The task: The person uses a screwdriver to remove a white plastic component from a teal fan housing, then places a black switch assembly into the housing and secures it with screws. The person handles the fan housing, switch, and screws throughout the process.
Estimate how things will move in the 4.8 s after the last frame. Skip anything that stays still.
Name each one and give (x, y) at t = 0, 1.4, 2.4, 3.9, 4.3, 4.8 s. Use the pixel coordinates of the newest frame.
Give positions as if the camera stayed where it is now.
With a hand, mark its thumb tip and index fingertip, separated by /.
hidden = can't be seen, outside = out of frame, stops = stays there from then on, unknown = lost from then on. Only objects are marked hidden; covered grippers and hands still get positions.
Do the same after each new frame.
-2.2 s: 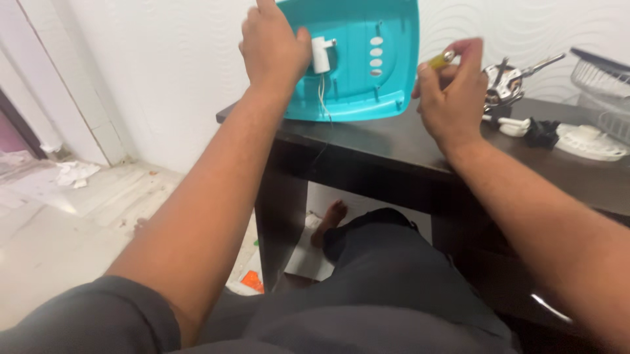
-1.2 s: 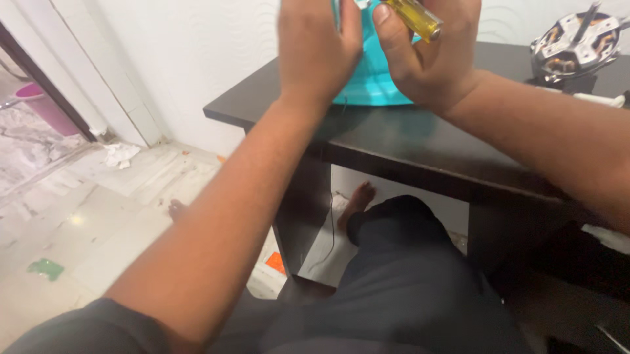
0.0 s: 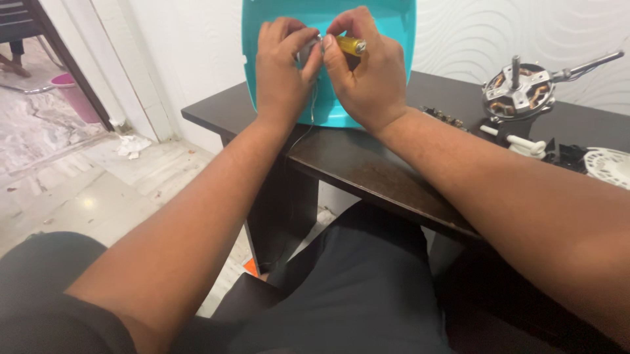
teal plastic fan housing: (328, 49) (315, 51) (315, 80) (324, 68) (322, 68) (321, 74)
yellow-handled screwdriver: (346, 45) (333, 53) (353, 42) (339, 45) (347, 45) (342, 51)
white cylindrical capacitor with wires: (309, 53) (297, 53) (304, 51) (308, 67) stops
small metal screw: (320, 37) (320, 37) hidden (308, 51) (311, 50) (314, 55)
left hand: (316, 47)/(312, 34) (307, 49)/(302, 36) (307, 57)/(304, 45) (319, 76)/(315, 45) stops
right hand: (324, 36)/(335, 33) (315, 54)/(317, 50) (326, 51)/(325, 55) (311, 46)/(332, 47) (315, 39)/(337, 58) (323, 53)/(346, 56)

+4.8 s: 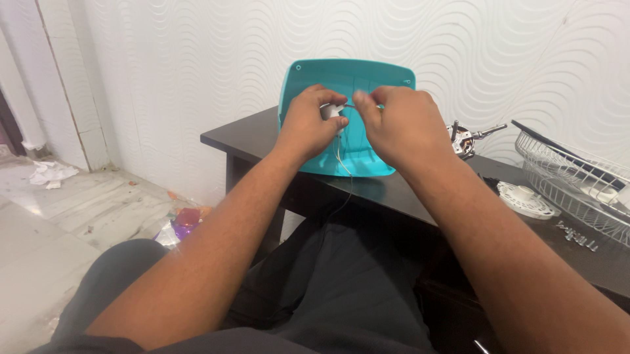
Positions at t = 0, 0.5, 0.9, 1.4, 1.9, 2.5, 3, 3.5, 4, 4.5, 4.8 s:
teal plastic fan housing: (346, 118) (347, 117) (347, 117) (346, 116) (343, 112) stops
yellow-handled screwdriver: (374, 107) (372, 109) (381, 108) (379, 110) (372, 118) (361, 126) (365, 127) (366, 126) (363, 127) (361, 128) (367, 127)
left hand: (345, 121)/(344, 102) (346, 121)/(344, 102) (345, 121)/(344, 103) (344, 122)/(343, 103) (340, 114)/(340, 97) (333, 106)/(333, 95) stops
right hand: (364, 107)/(374, 110) (356, 106)/(364, 100) (361, 106)/(375, 106) (360, 107)/(371, 108) (359, 110)/(367, 115) (349, 118)/(360, 116) (352, 116)/(354, 107) (355, 117)/(360, 112) (353, 119)/(359, 114) (353, 124)/(355, 117) (354, 118)/(363, 116)

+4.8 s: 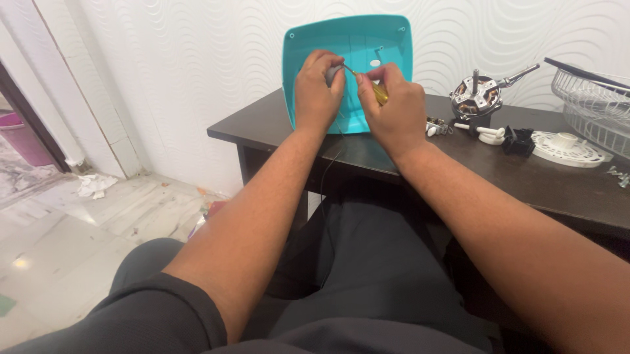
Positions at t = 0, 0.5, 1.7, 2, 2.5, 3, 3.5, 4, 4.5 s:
teal plastic fan housing: (348, 74) (348, 76) (352, 77) (353, 81) (354, 67) (359, 74) stops
yellow-handled screwdriver: (374, 88) (372, 94) (367, 96) (378, 90) (381, 52) (383, 63) (382, 61) stops
white cylindrical capacitor with wires: (333, 74) (334, 76) (337, 77) (338, 78) (343, 65) (348, 72) stops
small metal screw: (344, 65) (344, 66) (346, 68) (347, 70) (350, 52) (357, 61) stops
left hand: (340, 70)/(339, 61) (341, 71)/(340, 63) (344, 72)/(343, 64) (347, 74)/(345, 65) (352, 65)/(350, 53) (360, 69)/(363, 58) stops
right hand: (359, 80)/(369, 77) (357, 83)/(363, 75) (356, 88)/(355, 82) (364, 76)/(367, 84) (353, 38)/(363, 47) (361, 74)/(369, 60) (364, 68)/(374, 52) (361, 61)/(365, 50) (364, 57)/(375, 56)

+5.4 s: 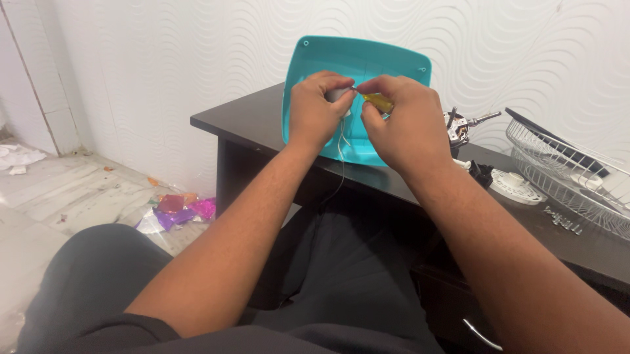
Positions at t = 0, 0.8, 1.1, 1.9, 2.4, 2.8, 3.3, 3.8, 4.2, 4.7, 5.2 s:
yellow-handled screwdriver: (377, 100) (379, 104) (379, 106) (367, 294) (422, 234) (465, 187) (442, 175) stops
white cylindrical capacitor with wires: (338, 96) (340, 96) (340, 97) (347, 106) (346, 99) (377, 105) (393, 126) (425, 163) (460, 180) (462, 180) (467, 181)
small metal screw: (353, 88) (353, 90) (354, 89) hidden hidden hidden hidden hidden hidden hidden (432, 167)
left hand: (353, 93)/(351, 83) (352, 96)/(353, 83) (353, 96)/(353, 83) (348, 91)/(346, 84) (347, 79)/(344, 72) (369, 82)/(369, 82) (389, 106)/(391, 107) (416, 140)/(418, 142) (433, 154)/(431, 154) (430, 158)/(431, 155) (432, 166)/(434, 162)
right hand: (362, 97)/(364, 82) (363, 100)/(364, 92) (371, 106)/(371, 93) (365, 210)/(371, 204) (348, 284)/(349, 267) (504, 164)/(502, 166) (449, 170)/(464, 163) (418, 171)/(425, 148) (444, 184)/(465, 176) (465, 196)/(471, 174) (460, 165)/(460, 154)

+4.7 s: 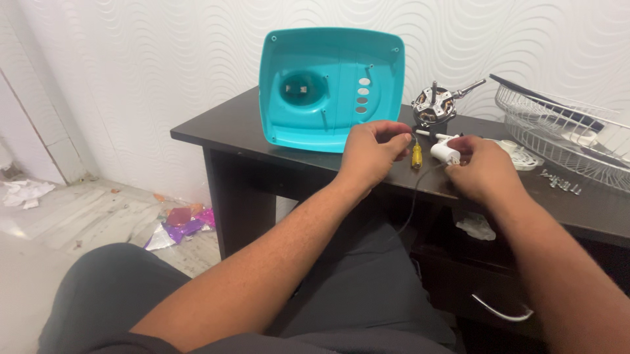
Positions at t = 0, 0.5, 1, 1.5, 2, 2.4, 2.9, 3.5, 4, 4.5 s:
left hand: (409, 136)/(410, 133) (412, 144)/(415, 139) (419, 155)/(420, 138) (416, 157)/(419, 144) (415, 158)/(419, 145) (415, 158)/(419, 147) (414, 159)/(417, 149) (418, 153)/(421, 148) (253, 10)/(243, 13) (281, 76)/(255, 75)
right hand: (452, 170)/(457, 146) (440, 139)/(439, 128) (428, 158)/(426, 146) (568, 192)/(574, 189) (576, 200)/(581, 202) (572, 201)/(576, 197) (566, 200)/(565, 191) (566, 200)/(572, 196) (572, 196)/(575, 197) (552, 179)/(556, 179)

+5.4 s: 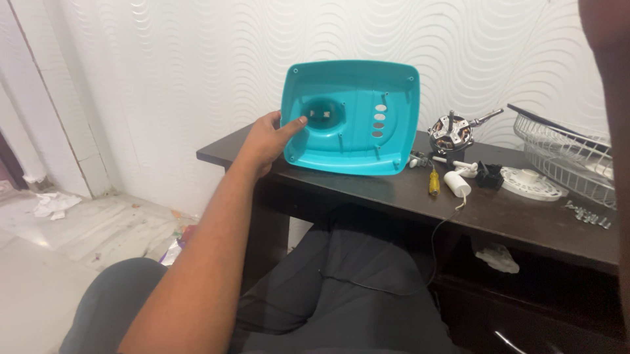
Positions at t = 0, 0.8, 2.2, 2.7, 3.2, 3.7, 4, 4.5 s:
teal plastic fan housing: (349, 117) (350, 119) (333, 121) (334, 116) (329, 117) (337, 117) (334, 117) (335, 112)
black switch assembly with white buttons: (419, 160) (419, 160) (419, 160) (419, 160) (419, 160) (417, 161) (422, 161) (455, 130)
left hand: (304, 120)/(297, 118) (306, 122)/(298, 121) (277, 131)/(262, 106) (273, 131)/(261, 107) (273, 126)/(263, 107) (292, 129)/(258, 94) (356, 136)/(343, 98) (365, 126)/(346, 95)
right hand: (432, 83)/(430, 74) (458, 62)/(456, 41) (457, 138)/(455, 137) (415, 170)/(412, 164) (426, 154)/(424, 147) (416, 166)/(405, 158) (420, 158)/(415, 153) (452, 125)/(445, 120)

